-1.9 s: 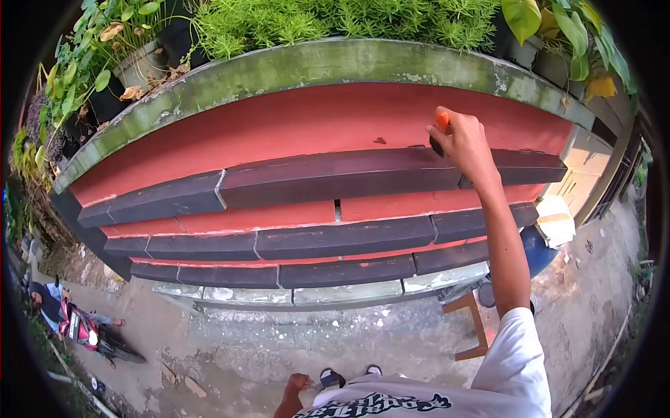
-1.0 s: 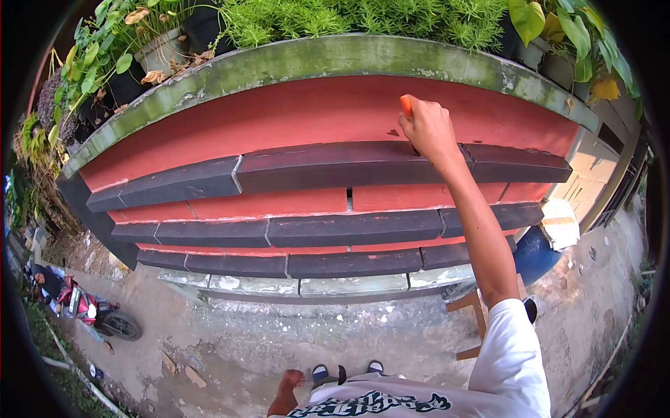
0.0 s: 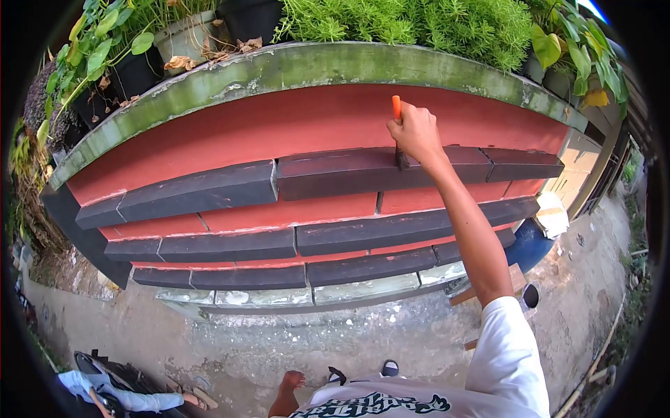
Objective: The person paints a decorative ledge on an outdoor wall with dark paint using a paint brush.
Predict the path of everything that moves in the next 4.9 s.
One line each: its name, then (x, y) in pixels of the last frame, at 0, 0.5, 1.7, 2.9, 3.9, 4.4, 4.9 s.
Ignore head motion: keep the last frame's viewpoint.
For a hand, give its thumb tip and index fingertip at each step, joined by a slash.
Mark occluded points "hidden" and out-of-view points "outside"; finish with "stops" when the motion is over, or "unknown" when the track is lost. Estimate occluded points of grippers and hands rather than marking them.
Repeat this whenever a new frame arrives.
orange-handled paint brush: (399, 132) (403, 131) (383, 128) (328, 135) (290, 137) (304, 136) (302, 139)
left hand: (302, 373)/(305, 375) (298, 375)/(300, 376) (294, 383)/(296, 385) (310, 386)/(313, 387) (279, 385)/(282, 386) (273, 381)/(276, 382) (271, 383)/(274, 385)
right hand: (394, 120)/(402, 120) (403, 118)/(411, 125) (377, 118)/(384, 115) (326, 123)/(333, 124) (292, 119)/(302, 125) (307, 118)/(314, 124) (307, 122)/(313, 128)

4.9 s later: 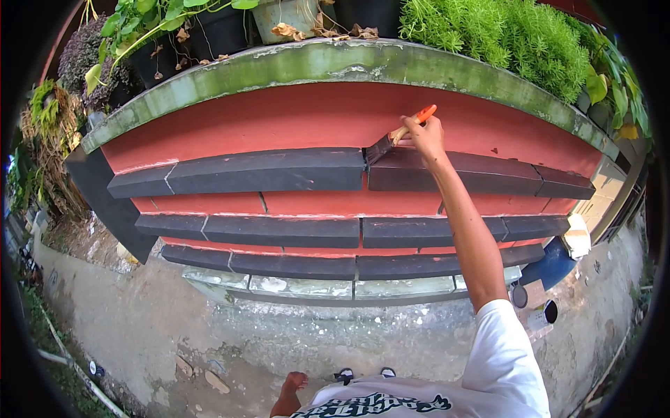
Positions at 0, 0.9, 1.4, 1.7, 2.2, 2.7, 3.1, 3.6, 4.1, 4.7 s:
orange-handled paint brush: (399, 133) (404, 128) (405, 129) (423, 133) (444, 135) (455, 143) (416, 142) (496, 149) (540, 159) (546, 154)
left hand: (306, 374)/(308, 376) (306, 375)/(309, 378) (308, 374)/(310, 376) (309, 374)/(311, 376) (311, 376)/(314, 378) (309, 374)/(312, 376) (305, 378)/(307, 380) (328, 374)/(330, 375) (359, 374)/(361, 375) (373, 373)/(374, 374)
right hand: (408, 118)/(410, 125) (408, 114)/(410, 119) (411, 115)/(413, 119) (429, 122)/(434, 127) (449, 121)/(451, 128) (461, 129)/(461, 134) (422, 129)/(424, 133) (502, 138)/(502, 142) (544, 151)/(543, 153) (552, 145)/(549, 147)

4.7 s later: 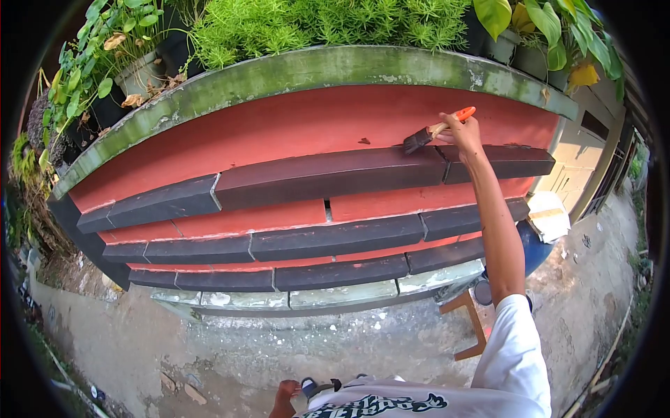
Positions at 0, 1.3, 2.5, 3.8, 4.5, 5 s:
orange-handled paint brush: (438, 129) (354, 164) (353, 167) (478, 155) (446, 133) (458, 130)
left hand: (297, 382)/(300, 382) (285, 379)/(288, 380) (279, 379)/(283, 380) (315, 377)/(318, 378) (340, 385)/(342, 386) (328, 382)/(331, 382)
right hand: (443, 114)/(443, 119) (354, 161)/(360, 163) (350, 160)/(356, 163) (478, 150)/(481, 154) (452, 125)/(449, 126) (465, 121)/(464, 124)

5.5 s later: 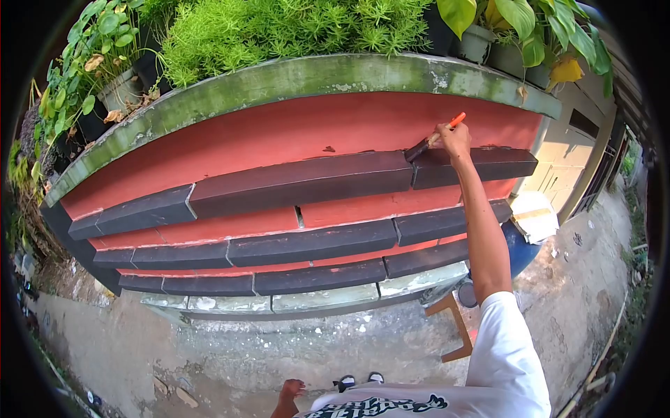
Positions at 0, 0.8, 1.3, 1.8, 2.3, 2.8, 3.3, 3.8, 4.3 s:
orange-handled paint brush: (434, 137) (473, 178) (458, 342) (490, 335) (515, 333) (523, 316) (517, 305) (509, 307) (508, 307)
left hand: (301, 382)/(304, 383) (299, 380)/(303, 382) (322, 375)/(322, 378) (381, 362)/(379, 358) (422, 345)/(420, 344) (433, 323)/(430, 325) (429, 318)/(428, 321) (421, 329)/(419, 331) (418, 326)/(416, 330)
right hand: (442, 126)/(441, 128) (486, 177)/(486, 176) (468, 342)/(465, 343) (499, 334)/(496, 334) (522, 333)/(518, 334) (528, 316)/(526, 316) (517, 302)/(517, 305) (510, 303)/(511, 305) (508, 304)/(509, 306)

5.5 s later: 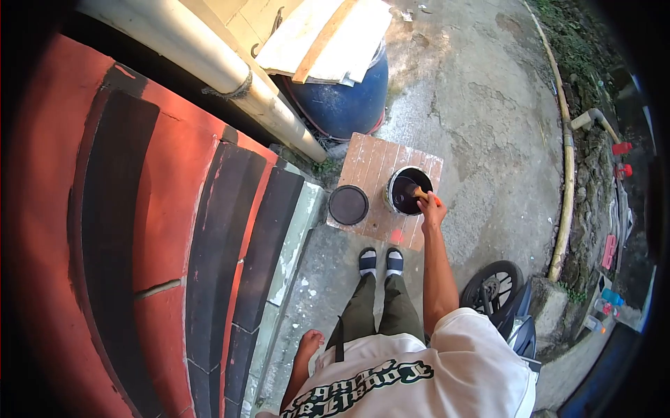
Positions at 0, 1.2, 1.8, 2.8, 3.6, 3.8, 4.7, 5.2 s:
orange-handled paint brush: (420, 193) (414, 203) (265, 352) outside outside outside stops
left hand: (319, 334)/(322, 334) (312, 343)/(315, 342) (364, 385)/(367, 383) outside outside outside outside outside
right hand: (429, 192)/(427, 192) (432, 204)/(420, 210) (292, 352)/(276, 355) outside outside outside stops

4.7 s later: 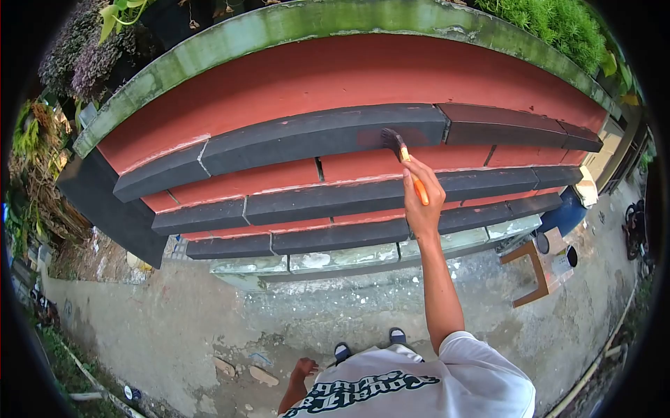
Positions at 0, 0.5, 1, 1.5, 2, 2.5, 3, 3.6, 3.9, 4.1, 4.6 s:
orange-handled paint brush: (406, 163) (379, 165) (444, 159) (433, 164) (427, 171) (444, 159) (349, 169) (364, 171) (328, 177) (380, 169) (281, 177)
left hand: (316, 364)/(318, 363) (306, 367)/(309, 367) (316, 361)/(319, 361) (329, 360)/(332, 360) (334, 362)/(336, 363) (334, 362)/(338, 363) (316, 361)/(319, 362) (286, 367)/(290, 368) (288, 361)/(292, 363) (284, 356)/(288, 358) (278, 365)/(281, 367)
right hand: (409, 172)/(408, 161) (377, 174)/(376, 164) (441, 167)/(441, 157) (433, 174)/(432, 164) (427, 182)/(427, 173) (442, 165)/(441, 157) (347, 179)/(346, 169) (358, 180)/(358, 170) (331, 188)/(330, 177) (372, 176)/(373, 166) (282, 183)/(281, 173)

